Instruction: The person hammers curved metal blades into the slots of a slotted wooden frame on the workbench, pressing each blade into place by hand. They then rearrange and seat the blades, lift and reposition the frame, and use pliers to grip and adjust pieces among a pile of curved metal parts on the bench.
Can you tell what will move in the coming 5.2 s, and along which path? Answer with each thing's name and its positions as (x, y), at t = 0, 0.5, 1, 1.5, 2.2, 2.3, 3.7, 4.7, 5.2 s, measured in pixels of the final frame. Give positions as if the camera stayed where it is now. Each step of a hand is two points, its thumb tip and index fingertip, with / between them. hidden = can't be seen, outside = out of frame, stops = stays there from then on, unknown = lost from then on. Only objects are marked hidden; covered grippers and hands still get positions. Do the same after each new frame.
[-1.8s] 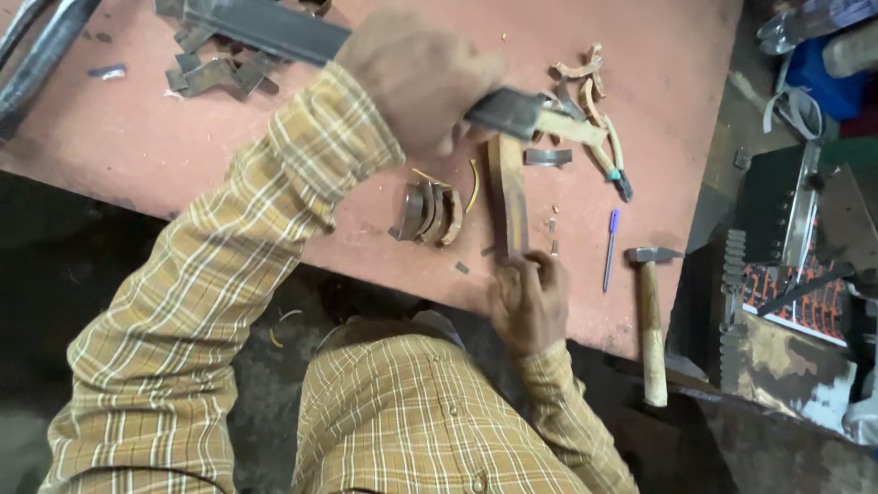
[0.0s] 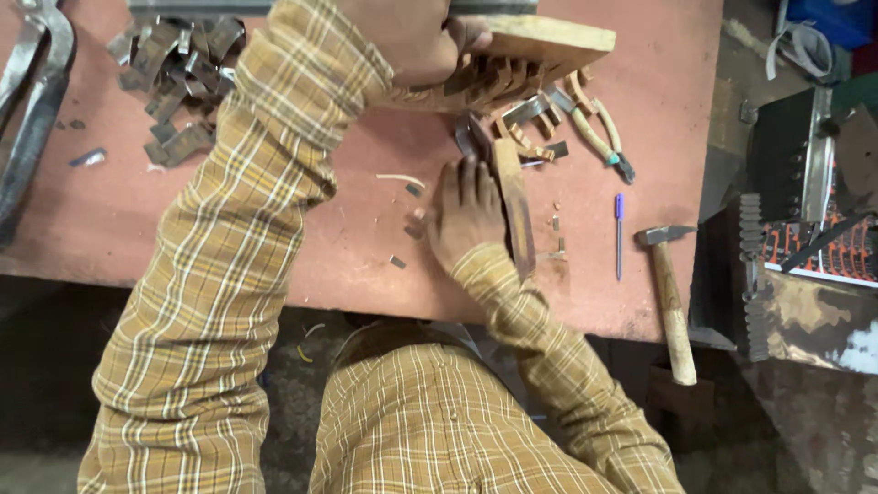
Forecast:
slotted wooden frame with curved blades: hidden (485, 68) (442, 43) (386, 10) (432, 53) (427, 52) (408, 192) stops
flat steel bar: hidden (336, 5) (283, 23) (205, 49) (282, 137) (274, 145) (420, 282) (522, 150) (502, 167)
wooden-handled hammer: (669, 298) (669, 298) (669, 298) (669, 298) (669, 298) (669, 298) (660, 271) (788, 208) (633, 190)
long wooden block: (513, 206) (514, 200) (517, 228) (518, 308) stops
bunch of curved metal and wood pieces: (487, 137) (473, 134) (473, 134) (468, 125) (504, 108) (545, 101) (543, 149) stops
right hand: (428, 212)/(452, 163) (427, 227)/(397, 196) (460, 222)/(460, 182) (470, 159)/(430, 129) (448, 151)/(434, 132) (450, 150)/(436, 134) (638, 269)/(666, 256) (688, 193)/(736, 133) (630, 181)/(638, 118)

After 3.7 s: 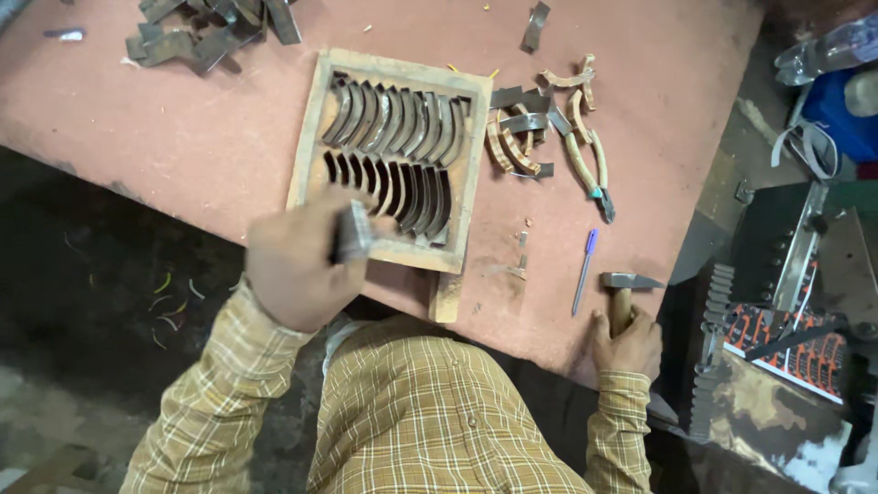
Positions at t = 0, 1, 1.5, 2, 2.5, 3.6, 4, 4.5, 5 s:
flat steel bar: (350, 236) (486, 131) (466, 148) (463, 183) (473, 160) (409, 121) (426, 134) (439, 189) (493, 251)
wooden-handled hammer: (621, 322) (680, 206) (542, 160) (725, 204) (598, 177) (595, 205) (562, 162) (493, 187) (618, 315)
left hand: (358, 228)/(358, 212) (510, 133)/(502, 127) (496, 132)/(481, 141) (509, 157)/(473, 178) (499, 149)/(492, 166) (462, 120)/(419, 142) (460, 130)/(439, 142) (470, 179)/(463, 185) (525, 255)/(524, 236)
right hand: (601, 316)/(632, 310) (621, 191)/(675, 130) (573, 173)/(591, 105) (678, 173)/(686, 72) (585, 185)/(598, 92) (595, 213)/(601, 115) (553, 153)/(559, 73) (540, 199)/(546, 151) (590, 292)/(605, 270)

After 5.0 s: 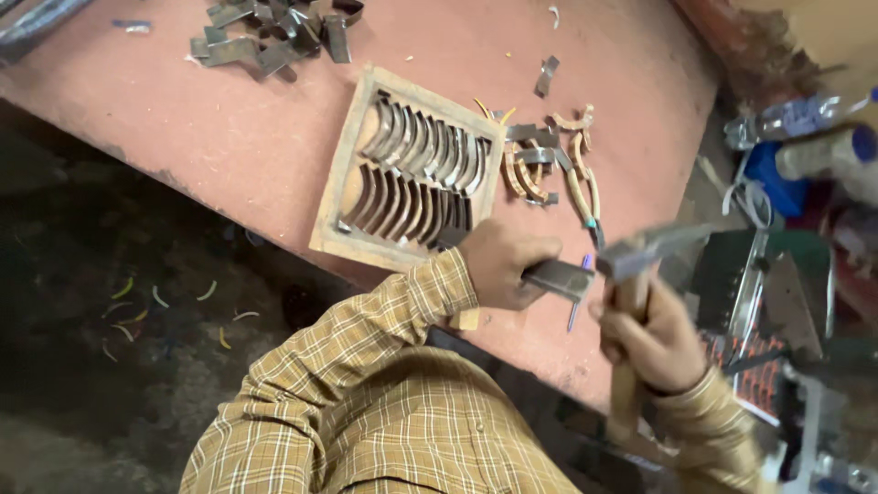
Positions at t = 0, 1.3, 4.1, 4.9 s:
slotted wooden frame with curved blades: (409, 176) (409, 176) (481, 62) (476, 65)
flat steel bar: (519, 263) (552, 270) (605, 298) (605, 298)
wooden-handled hammer: (630, 322) (651, 363) stops
left hand: (546, 268)/(549, 251) (434, 286)/(428, 244) (498, 19)/outside (490, 39)/outside
right hand: (599, 305)/(611, 287) (540, 320)/(546, 313) (525, 60)/(554, 27) (523, 67)/(554, 31)

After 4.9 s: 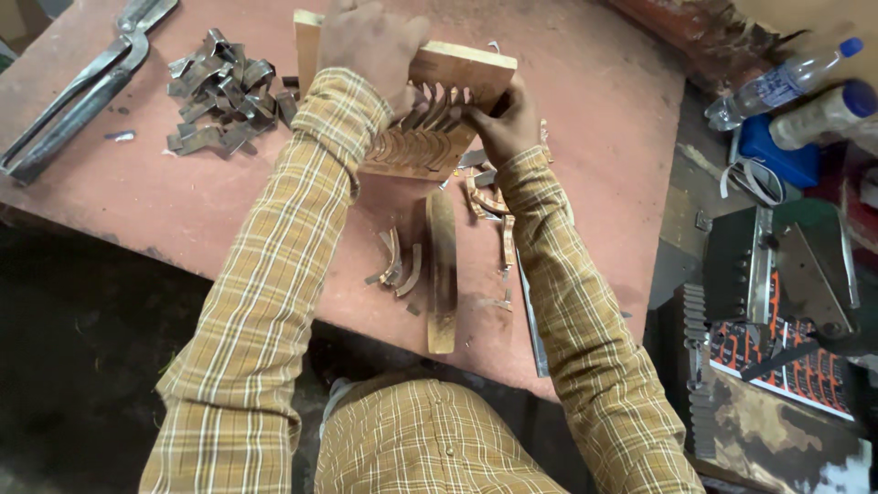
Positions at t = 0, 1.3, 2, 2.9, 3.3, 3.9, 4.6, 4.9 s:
left hand: (411, 84)/(412, 45) (405, 59)/(414, 31) (406, 57)/(419, 30) (404, 58)/(424, 25) (384, 68)/(440, 34) (343, 70)/(384, 18) (372, 42)/(391, 24) (371, 41)/(394, 24)
right hand: (450, 100)/(471, 64) (426, 129)/(481, 57) (412, 116)/(487, 89) (399, 135)/(420, 129) (424, 125)/(454, 115) (388, 93)/(410, 105) (398, 116)/(417, 126) (386, 99)/(399, 114)

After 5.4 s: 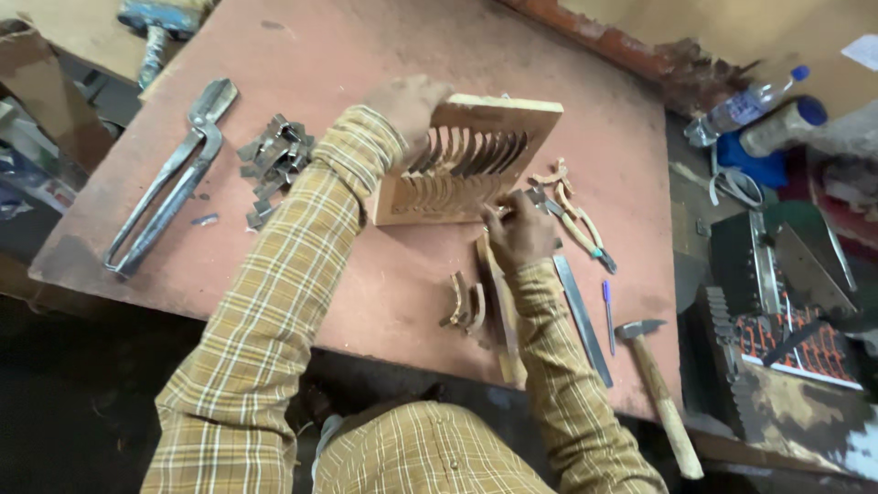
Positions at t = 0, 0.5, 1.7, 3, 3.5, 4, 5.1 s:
left hand: (412, 137)/(445, 97) (417, 151)/(448, 101) (413, 131)/(443, 86) (405, 148)/(427, 87) (421, 119)/(434, 82) (423, 125)/(436, 84) (415, 125)/(436, 79)
right hand: (483, 205)/(495, 205) (423, 153)/(433, 150) (469, 173)/(513, 98) (465, 170)/(473, 168) (457, 163)/(464, 174) (466, 136)/(478, 137) (482, 143)/(486, 128)

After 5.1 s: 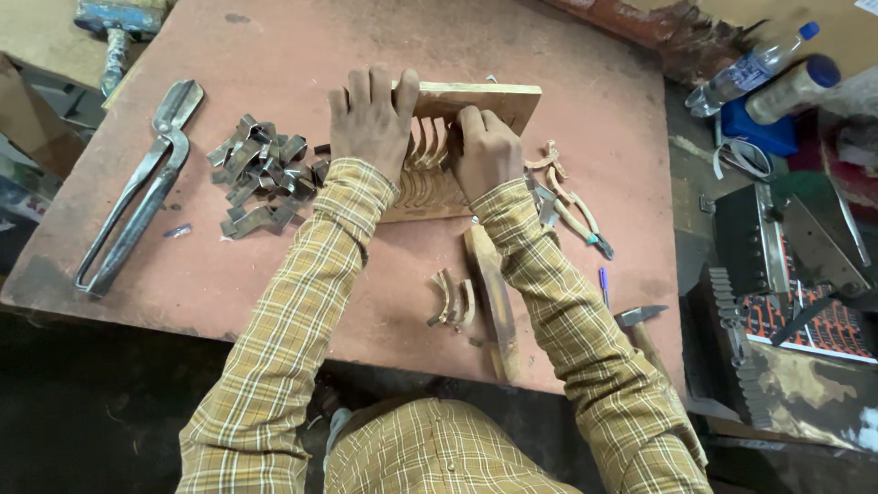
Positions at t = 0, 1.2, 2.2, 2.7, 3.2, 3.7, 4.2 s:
slotted wooden frame with curved blades: (432, 148) (437, 152) (444, 155) (446, 164) (443, 163) (442, 153) (438, 154)
left hand: (389, 118)/(406, 68) (383, 126)/(410, 77) (394, 139)/(412, 88) (399, 137)/(416, 97) (395, 134)/(414, 95) (388, 119)/(405, 77) (386, 114)/(392, 87)
right hand: (461, 133)/(463, 117) (468, 147)/(478, 137) (470, 166)/(476, 171) (470, 178)/(475, 192) (481, 175)/(490, 171) (488, 228)/(494, 234) (493, 156)/(504, 147)

